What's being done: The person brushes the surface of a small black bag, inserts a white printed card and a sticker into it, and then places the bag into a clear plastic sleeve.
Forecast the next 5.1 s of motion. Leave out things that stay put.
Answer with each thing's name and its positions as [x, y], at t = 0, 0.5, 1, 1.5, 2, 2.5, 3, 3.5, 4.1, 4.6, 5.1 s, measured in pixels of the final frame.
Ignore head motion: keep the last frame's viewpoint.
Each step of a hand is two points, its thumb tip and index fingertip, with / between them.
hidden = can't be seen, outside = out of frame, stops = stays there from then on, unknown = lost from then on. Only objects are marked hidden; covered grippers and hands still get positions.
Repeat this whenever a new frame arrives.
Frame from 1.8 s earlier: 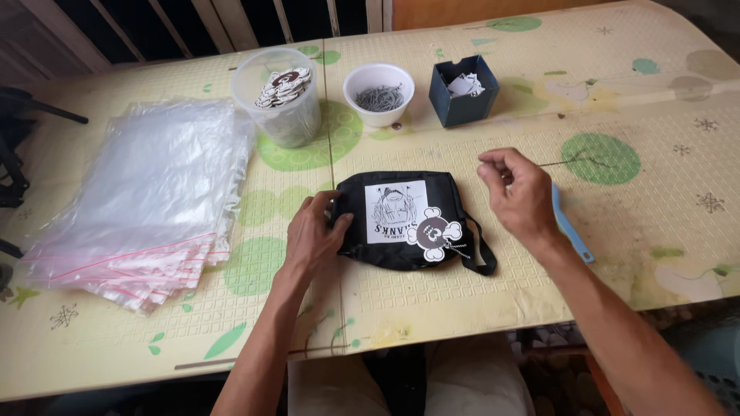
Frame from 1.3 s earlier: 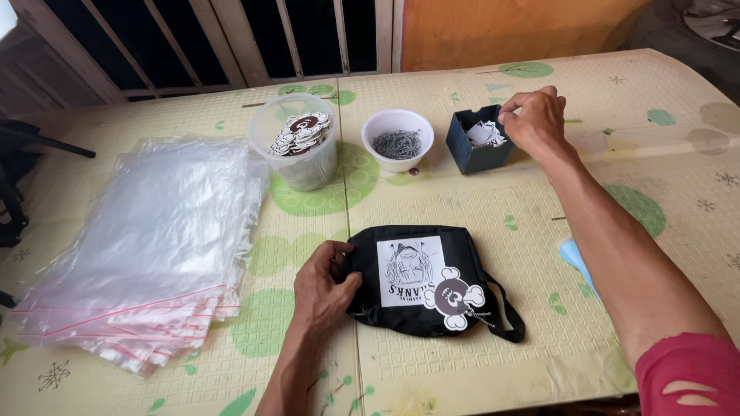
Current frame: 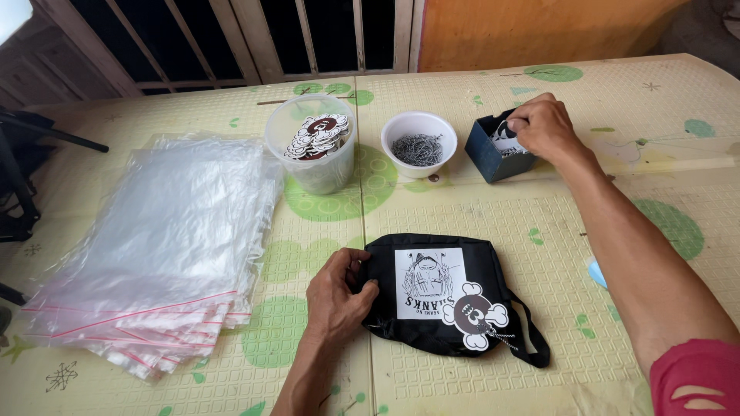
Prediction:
white NAWRI sticker: hidden hidden hidden hidden [519, 118] [476, 251] [436, 282] [423, 255] [425, 269] [429, 273] [425, 266]
left hand: [374, 286]/[366, 262] [372, 288]/[368, 263] [368, 287]/[369, 264] [369, 286]/[369, 264] [372, 287]/[368, 262] [390, 278]/[377, 261] [435, 290]/[428, 263] [426, 258]/[417, 242] [416, 262]/[415, 246] [415, 269]/[419, 262] [408, 266]/[411, 256]
right hand: [512, 123]/[509, 119] [527, 116]/[525, 116] [542, 132]/[511, 137] [520, 134]/[511, 122] [533, 109]/[536, 107] [494, 241]/[492, 234] [444, 266]/[438, 257] [424, 269]/[416, 243] [439, 271]/[437, 248] [443, 272]/[442, 261] [443, 267]/[444, 259]

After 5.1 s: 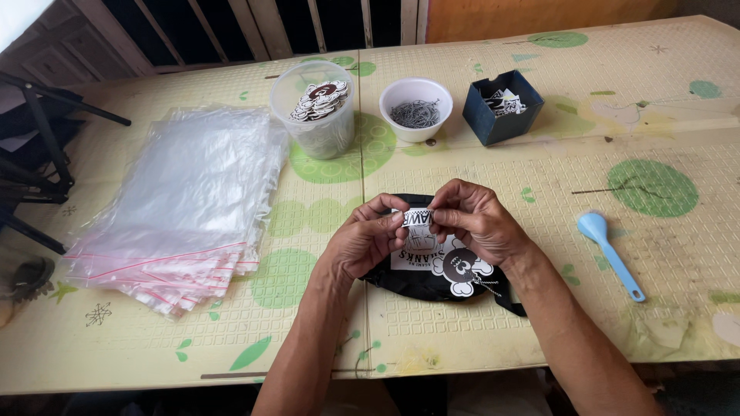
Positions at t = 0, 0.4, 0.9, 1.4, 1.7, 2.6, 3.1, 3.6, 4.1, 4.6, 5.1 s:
white NAWRI sticker: [417, 217] [413, 212] [410, 210] [410, 205] [413, 223] [410, 242] [409, 251] stops
left hand: [401, 217]/[404, 208] [399, 213]/[402, 205] [396, 211]/[400, 202] [386, 200]/[393, 186] [366, 188]/[358, 179] [376, 215]/[374, 202] [376, 217]/[375, 205] [366, 214]/[370, 206] [365, 217]/[370, 208] [208, 212]/[219, 221] [179, 239]/[176, 244]
right hand: [432, 214]/[433, 207] [428, 213]/[428, 203] [424, 215]/[417, 202] [422, 216]/[422, 200] [422, 231]/[422, 220] [414, 254]/[425, 240] [476, 222]/[482, 208] [482, 234]/[485, 210] [479, 237]/[477, 217] [484, 235]/[484, 216] [489, 241]/[490, 220]

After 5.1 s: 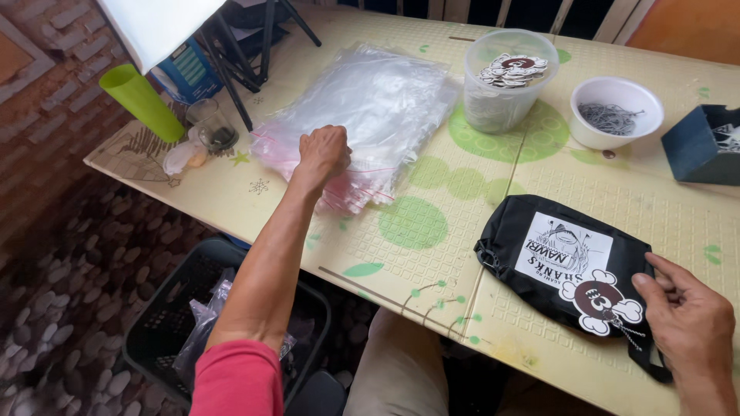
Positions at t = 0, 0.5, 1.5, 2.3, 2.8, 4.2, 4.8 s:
small black pouch with white print and skull tag: [564, 261] [564, 261] [621, 284] [579, 274] [568, 270] [497, 246] [497, 246]
clear plastic zip bag with red seal: [353, 119] [427, 200] [448, 213] [461, 215] [461, 227] [461, 223] [508, 226]
left hand: [335, 153]/[334, 155] [464, 200]/[446, 216] [496, 233]/[500, 229] [507, 242]/[515, 238] [505, 240]/[512, 232] [485, 312]/[475, 320] [598, 341]/[582, 348]
right hand: [641, 277]/[652, 256] [690, 313]/[699, 290] [545, 292]/[555, 272] [502, 281]/[497, 268] [498, 286]/[505, 265] [546, 197]/[549, 198] [648, 213]/[637, 223]

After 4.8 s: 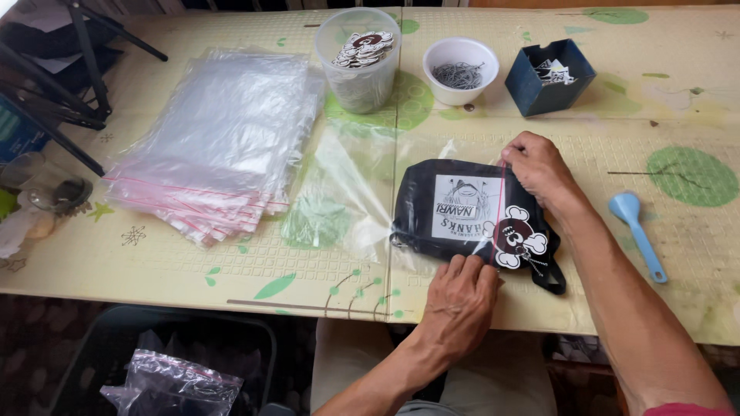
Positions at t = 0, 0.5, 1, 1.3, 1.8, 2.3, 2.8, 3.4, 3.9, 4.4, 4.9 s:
small black pouch with white print and skull tag: [468, 214] [478, 212] [439, 202] [406, 198] [400, 196] [424, 201] [405, 195] [407, 197] [408, 203] stops
clear plastic zip bag with red seal: [399, 199] [408, 201] [405, 196] [403, 197] [418, 196] [445, 200] [431, 200] [428, 211] stops
left hand: [494, 277]/[484, 288] [506, 277]/[491, 285] [504, 280]/[494, 288] [503, 277]/[496, 288] [330, 196]/[306, 190] [354, 218]/[346, 197] [337, 218]/[323, 202] [348, 235]/[335, 201] [353, 235]/[325, 209] [356, 233]/[337, 209] [355, 233]/[337, 210]
right hand: [508, 151]/[503, 162] [523, 227]/[546, 196] [519, 184]/[499, 204] [469, 207]/[473, 212] [495, 194]/[498, 192] [523, 196]/[530, 198] [498, 190]/[504, 186] [531, 185]/[555, 164] [458, 245]/[474, 202] [542, 211]/[546, 207] [510, 230]/[512, 209]

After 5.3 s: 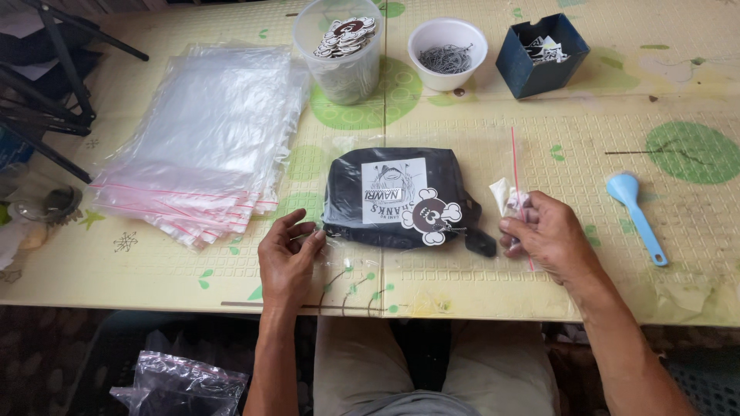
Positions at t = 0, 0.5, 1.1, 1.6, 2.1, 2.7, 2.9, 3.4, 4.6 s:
left hand: [322, 232]/[303, 211] [333, 217]/[321, 213] [486, 233]/[484, 200] [500, 180]/[504, 169] [502, 129]/[510, 124] [500, 129]/[500, 128] [500, 132]/[499, 129] [500, 133]/[499, 131] [507, 128]/[502, 132]
right hand: [503, 220]/[509, 208] [513, 223]/[524, 204] [518, 250]/[524, 237] [543, 175]/[547, 163] [513, 127]/[514, 117] [519, 121]/[524, 113] [517, 121]/[524, 113] [519, 124]/[525, 116] [511, 132]/[530, 129]

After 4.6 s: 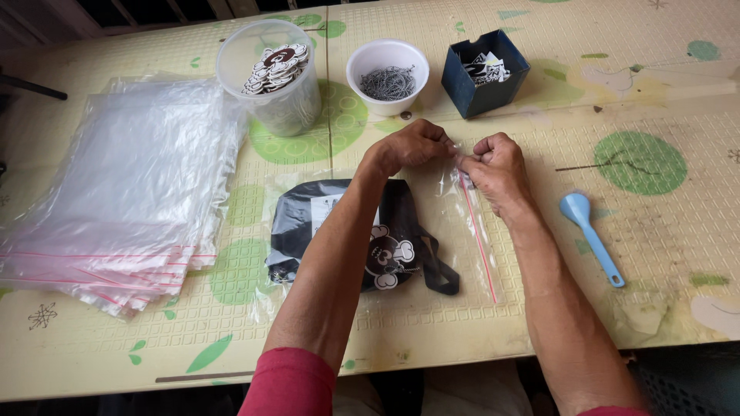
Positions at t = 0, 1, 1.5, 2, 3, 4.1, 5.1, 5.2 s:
left hand: [457, 151]/[453, 154] [466, 149]/[467, 142] [467, 159]/[462, 143] stops
right hand: [459, 158]/[478, 153] [470, 162]/[480, 156] [460, 164]/[476, 160] [458, 171]/[474, 167] [476, 180]/[492, 175] [482, 173]/[497, 171] [478, 189]/[492, 183] [480, 191]/[494, 184]

